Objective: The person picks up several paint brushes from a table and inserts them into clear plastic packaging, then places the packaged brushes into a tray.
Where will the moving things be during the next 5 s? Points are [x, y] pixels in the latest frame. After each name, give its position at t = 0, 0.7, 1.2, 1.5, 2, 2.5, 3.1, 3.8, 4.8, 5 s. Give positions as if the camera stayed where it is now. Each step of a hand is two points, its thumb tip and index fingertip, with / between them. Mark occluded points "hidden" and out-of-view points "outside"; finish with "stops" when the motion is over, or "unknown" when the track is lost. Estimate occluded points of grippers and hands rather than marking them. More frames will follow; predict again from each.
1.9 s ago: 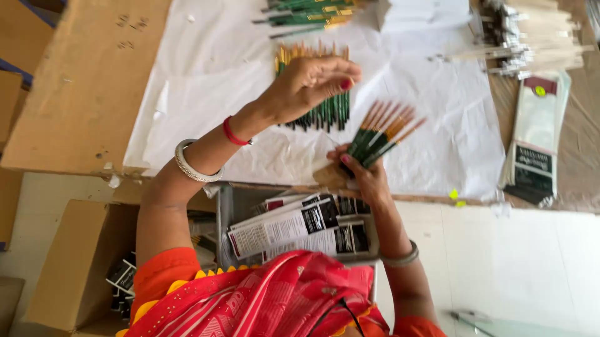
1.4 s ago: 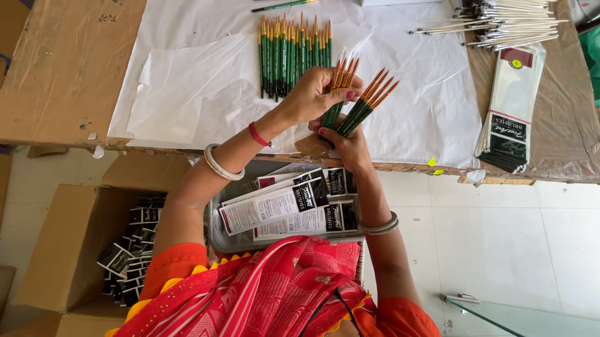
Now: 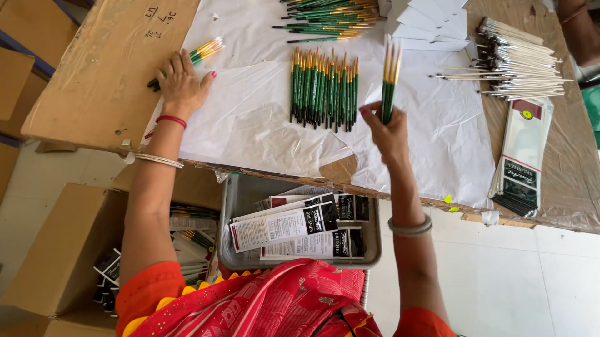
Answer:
bunch of green paint brushes: [389, 86] [404, 75] [342, 133] [341, 129] [347, 128] [348, 135] [356, 136] [346, 128] [251, 64] [237, 50]
left hand: [215, 75]/[182, 49] [204, 73]/[177, 52] [346, 148]/[362, 126] [355, 135]/[359, 129] [342, 127]/[340, 122] [317, 46]/[322, 43] [371, 37]/[374, 32] [359, 129]/[365, 124] [256, 71]/[242, 69] [251, 61]/[235, 37]
right hand: [364, 112]/[363, 111] [394, 86]/[393, 86] [324, 167]/[318, 161] [322, 166]/[317, 155] [326, 162]/[319, 153] [325, 166]/[319, 158] [327, 165]/[321, 157] [323, 162]/[321, 153] [322, 158]/[320, 145] [328, 157]/[325, 145]

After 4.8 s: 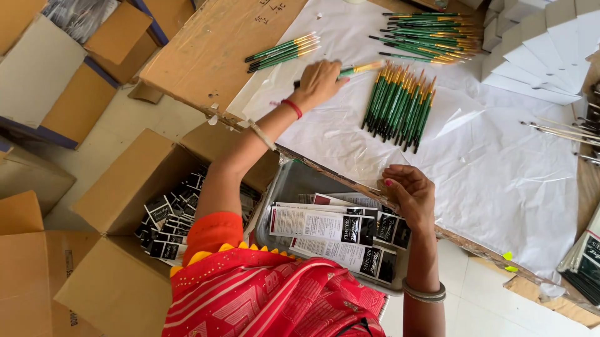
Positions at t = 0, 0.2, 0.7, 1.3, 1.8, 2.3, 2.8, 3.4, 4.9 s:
bunch of green paint brushes: [345, 72] [335, 56] [327, 65] stops
bunch of green paint brushes: hidden hidden [411, 132] [423, 101] [451, 175] [433, 168] [429, 164] [422, 161] [268, 95]
bunch of green paint brushes: hidden hidden hidden hidden hidden hidden hidden [448, 177] [427, 173]
left hand: [348, 80]/[335, 74] [345, 69]/[338, 44] [238, 253]/[340, 301] [294, 286]/[370, 280] [382, 152]/[421, 117] [443, 167]/[445, 161] [443, 169]/[447, 159] [441, 167]/[441, 160] [283, 100]/[279, 80]
right hand: [389, 180]/[390, 168] [395, 182]/[395, 169] [410, 121]/[429, 125] [419, 112]/[435, 108] [418, 185]/[419, 180] [397, 189]/[399, 177] [395, 187]/[396, 179] [395, 188]/[395, 182] [400, 176]/[393, 172]

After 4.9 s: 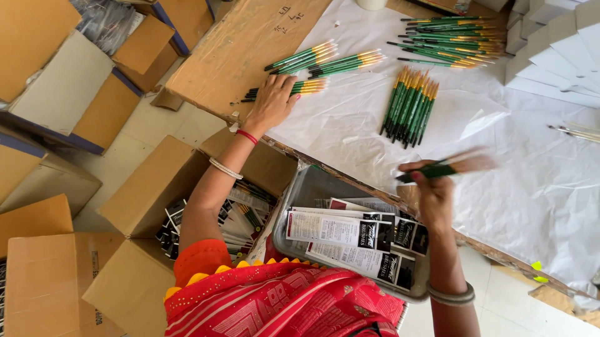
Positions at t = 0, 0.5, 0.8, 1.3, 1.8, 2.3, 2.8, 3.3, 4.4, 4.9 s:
bunch of green paint brushes: [442, 168] [430, 154] [430, 152] [457, 112] [449, 103] [397, 140] [352, 89] [339, 80] [356, 86] [356, 86]
bunch of green paint brushes: hidden hidden hidden hidden hidden hidden hidden [420, 110] [445, 166] [433, 156]
left hand: [298, 95]/[295, 76] [431, 154]/[443, 140] [440, 158]/[447, 149] [383, 129]/[382, 113] [380, 141]/[381, 135] [414, 156]/[421, 133] [357, 95]/[343, 93] [334, 88]/[337, 72] [423, 143]/[435, 134] [455, 155]/[462, 151]
right hand: [414, 172]/[407, 167] [393, 178]/[390, 172] [390, 177]/[389, 173] [436, 115]/[443, 130] [440, 108]/[440, 121] [388, 164]/[383, 158] [383, 164]/[382, 159] [417, 107]/[433, 104] [411, 179]/[404, 176] [399, 180]/[396, 169]

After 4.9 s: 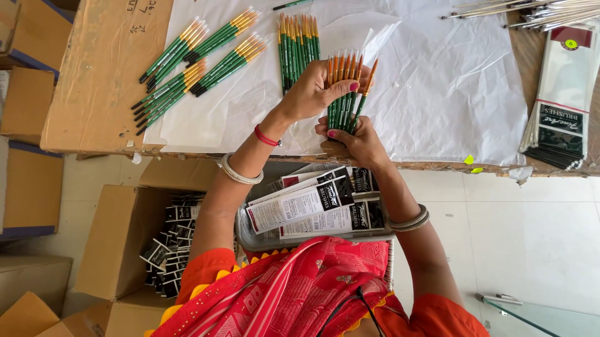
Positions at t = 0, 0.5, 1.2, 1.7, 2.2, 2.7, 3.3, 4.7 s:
bunch of green paint brushes: [345, 94] [345, 93] [345, 92] [344, 88] [343, 84] [341, 83] [341, 84] [331, 80]
left hand: [358, 86]/[366, 77] [353, 88]/[353, 80] [349, 85]/[352, 78] [343, 106]/[344, 95] [335, 121]/[343, 102] [335, 119]/[342, 101] [336, 120]/[341, 106] [344, 68]/[350, 63]

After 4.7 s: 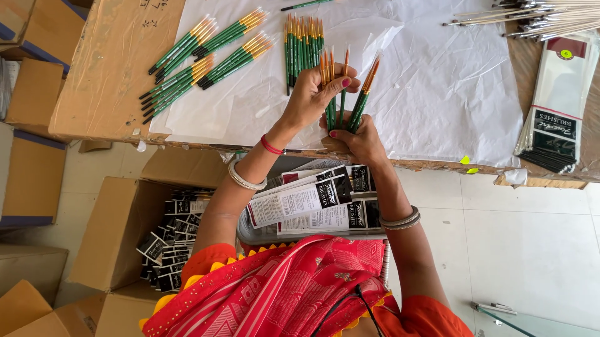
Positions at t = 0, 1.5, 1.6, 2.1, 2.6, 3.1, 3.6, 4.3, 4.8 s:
bunch of green paint brushes: [336, 92] [210, 129] [214, 131] [217, 138] [204, 130] [190, 128] stops
bunch of green paint brushes: [364, 94] [350, 56] [348, 45] [353, 47] [430, 131] [378, 122] [370, 118] [367, 117] [364, 114]
left hand: [348, 81]/[354, 76] [235, 140]/[213, 116] [239, 140]/[220, 117] [242, 152]/[222, 123] [233, 139]/[214, 116] [386, 133]/[388, 112] [386, 117]/[394, 109] [382, 113]/[391, 104] [379, 111]/[392, 102]
right hand: [332, 133]/[324, 123] [342, 66]/[345, 70] [341, 56]/[352, 59] [360, 59]/[371, 51] [401, 144]/[395, 145] [352, 153]/[347, 149] [349, 153]/[346, 141] stops

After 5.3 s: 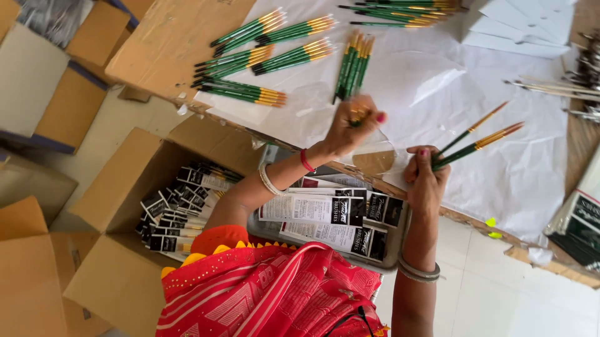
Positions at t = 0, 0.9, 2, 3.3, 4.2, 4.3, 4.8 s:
bunch of green paint brushes: [357, 116] [305, 110] stops
bunch of green paint brushes: [471, 144] [406, 89] [466, 156] [443, 149] stops
left hand: [371, 106]/[366, 114] [319, 117]/[308, 99] [351, 121]/[353, 101] [444, 152]/[451, 143] [442, 143]/[449, 141] [442, 143]/[450, 140] [445, 133]/[453, 138]
right hand: [421, 150]/[410, 151] [389, 94]/[396, 99] [426, 168]/[427, 163] [399, 171]/[402, 159] stops

